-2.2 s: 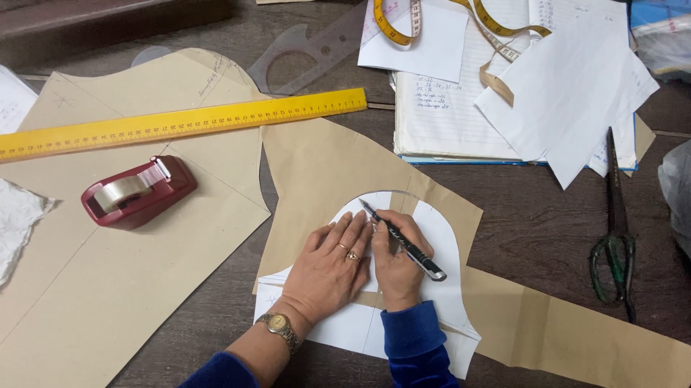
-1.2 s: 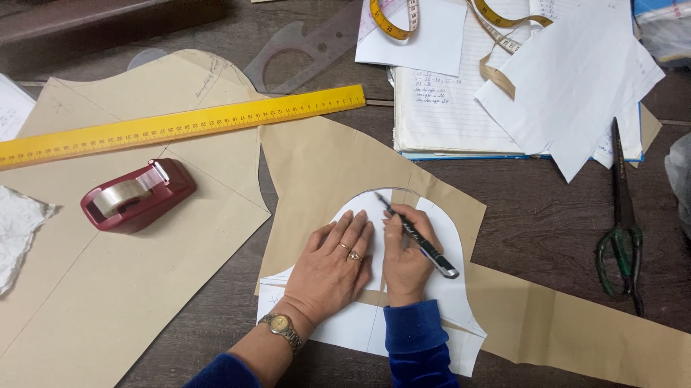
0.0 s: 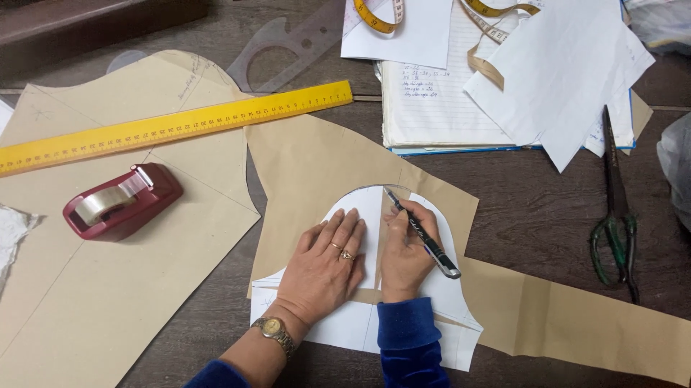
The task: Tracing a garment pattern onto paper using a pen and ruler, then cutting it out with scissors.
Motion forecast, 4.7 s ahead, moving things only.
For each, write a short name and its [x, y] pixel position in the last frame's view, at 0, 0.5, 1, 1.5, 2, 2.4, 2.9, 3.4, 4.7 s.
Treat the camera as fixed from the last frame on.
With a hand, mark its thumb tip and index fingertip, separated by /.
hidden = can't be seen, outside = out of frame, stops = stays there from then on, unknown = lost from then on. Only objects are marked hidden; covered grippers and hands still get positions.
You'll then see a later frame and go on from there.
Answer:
black pen: [422, 233] [459, 251] [418, 242] [429, 246] [430, 246] [443, 253] [520, 247] [532, 192] [541, 184]
left hand: [360, 259]/[364, 224] [377, 248]/[384, 218] [389, 241]/[398, 210] [389, 240]/[400, 210] [391, 242]/[404, 216] [392, 242]/[404, 217] [390, 241]/[404, 216] [278, 349]/[278, 331] [289, 353]/[283, 346]
right hand: [401, 214]/[401, 203] [443, 224]/[445, 214] [414, 215]/[410, 206] [426, 220]/[423, 213] [428, 223]/[424, 214] [441, 228]/[437, 221] [524, 221]/[524, 216] [551, 205]/[555, 198] [557, 241]/[547, 237]

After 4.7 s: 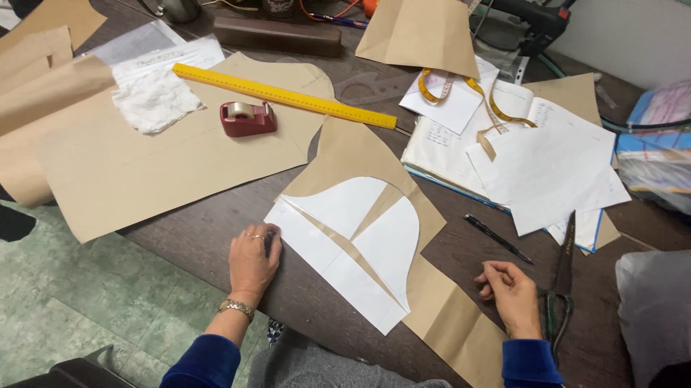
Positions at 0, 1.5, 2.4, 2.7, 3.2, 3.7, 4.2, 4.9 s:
large green-handled scissors: [561, 289] [561, 289] [562, 287] [563, 288] [561, 289] [570, 287] [581, 296] [477, 298]
right hand: [487, 267]/[483, 266] [545, 284]/[572, 269] [548, 306]/[572, 264] [546, 302]/[576, 258] [543, 300]/[577, 266] [552, 302]/[585, 268] [561, 317]/[565, 299] [470, 316]/[475, 311]

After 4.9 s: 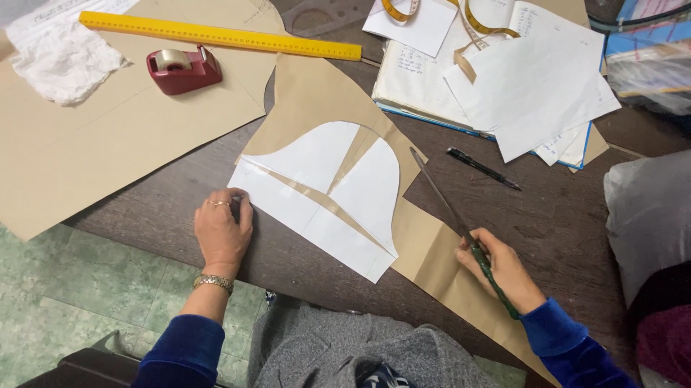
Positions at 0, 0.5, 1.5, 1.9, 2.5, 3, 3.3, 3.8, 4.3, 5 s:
large green-handled scissors: [464, 234] [463, 249] [411, 326] outside [348, 331] [340, 328] [339, 324] [341, 323] outside [520, 240]
left hand: [242, 200]/[239, 195] [248, 203]/[246, 196] [335, 247]/[353, 234] [346, 283]/[379, 237] [361, 279]/[386, 245] [357, 280]/[379, 252] [357, 276]/[378, 250] [358, 276]/[379, 249] [355, 235]/[377, 214] [240, 55]/[242, 44]
right hand: [458, 253]/[463, 248] [454, 264]/[459, 258] [421, 333]/[406, 324] outside/[338, 385] [346, 338]/[325, 328] [334, 332]/[315, 325] [335, 327]/[316, 321] [338, 322]/[318, 319] outside [490, 245]/[516, 256]

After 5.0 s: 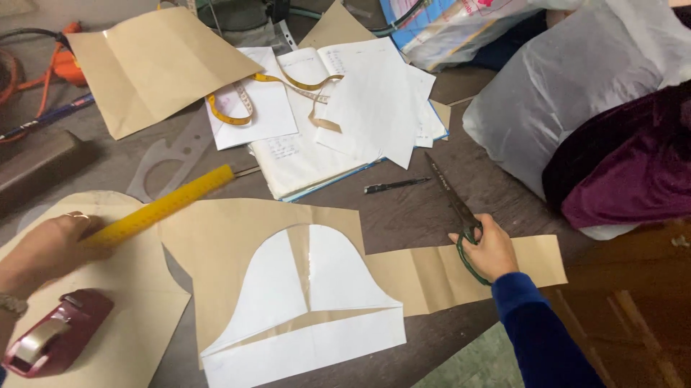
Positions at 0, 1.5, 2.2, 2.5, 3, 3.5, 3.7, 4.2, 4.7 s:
black pen: [397, 184] [397, 184] [458, 210] [443, 266] stops
large green-handled scissors: [464, 216] [479, 204] stops
long yellow ruler: [86, 246] outside outside stops
left hand: [109, 253]/[100, 240] [404, 384]/[385, 360] outside/[386, 366] stops
right hand: [452, 235]/[471, 227] [470, 209]/[471, 189] [439, 218]/[440, 217] [427, 279]/[421, 273] [429, 275]/[423, 268] stops

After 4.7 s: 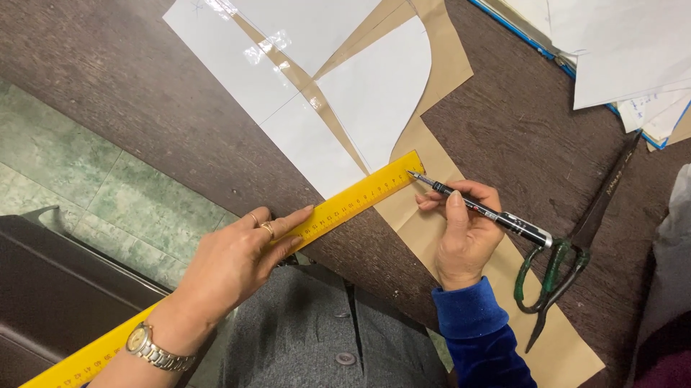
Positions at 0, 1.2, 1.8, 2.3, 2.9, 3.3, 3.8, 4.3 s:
black pen: [480, 209] [460, 227] [452, 227] [544, 207] [581, 131] [556, 113] stops
large green-handled scissors: [580, 235] [580, 235] [580, 235] [580, 235] [580, 235] [580, 235] [606, 255] [311, 327]
long yellow ruler: [235, 273] [241, 269] [241, 270] [236, 267] [170, 171] [154, 48] outside outside
left hand: [296, 243]/[308, 207] [294, 242]/[305, 205] [295, 243]/[306, 206] [292, 242]/[304, 208] [246, 124]/[253, 81] [261, 15]/outside outside [272, 198]/[352, 170]
right hand: [453, 193]/[453, 186] [428, 214]/[428, 209] [420, 213]/[418, 210] [505, 181]/[507, 172] [567, 149]/[575, 115] [556, 256]/[603, 231] [562, 281]/[626, 268] [288, 322]/[291, 312]

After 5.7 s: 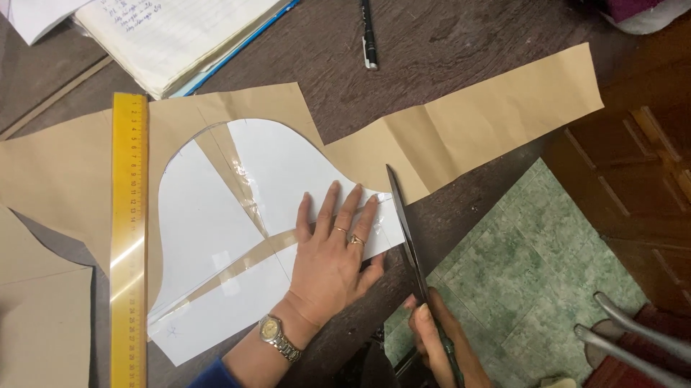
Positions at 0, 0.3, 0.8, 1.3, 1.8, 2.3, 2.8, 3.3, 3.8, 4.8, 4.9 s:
large green-handled scissors: [422, 289] [424, 288] [421, 287] [425, 287] [423, 289] [417, 292] [416, 294] [453, 289] [509, 231] [495, 182] [495, 181]
left hand: [386, 254]/[374, 200] [386, 254]/[374, 200] [386, 254]/[373, 201] [388, 250]/[376, 198] [389, 251]/[382, 202] [385, 254]/[382, 208] [383, 255]/[381, 208] [395, 258]/[373, 209] [370, 247]/[369, 232] [330, 183]/[338, 158] [330, 181]/[337, 174]
right hand: [418, 301]/[398, 306] [433, 322]/[430, 292] [420, 299]/[402, 307] [419, 296]/[402, 304] [421, 299]/[404, 288] [410, 311]/[421, 283] [406, 307]/[420, 289] [458, 296]/[437, 320] [509, 231]/[514, 268] [504, 169]/[504, 213] [504, 169]/[505, 212]

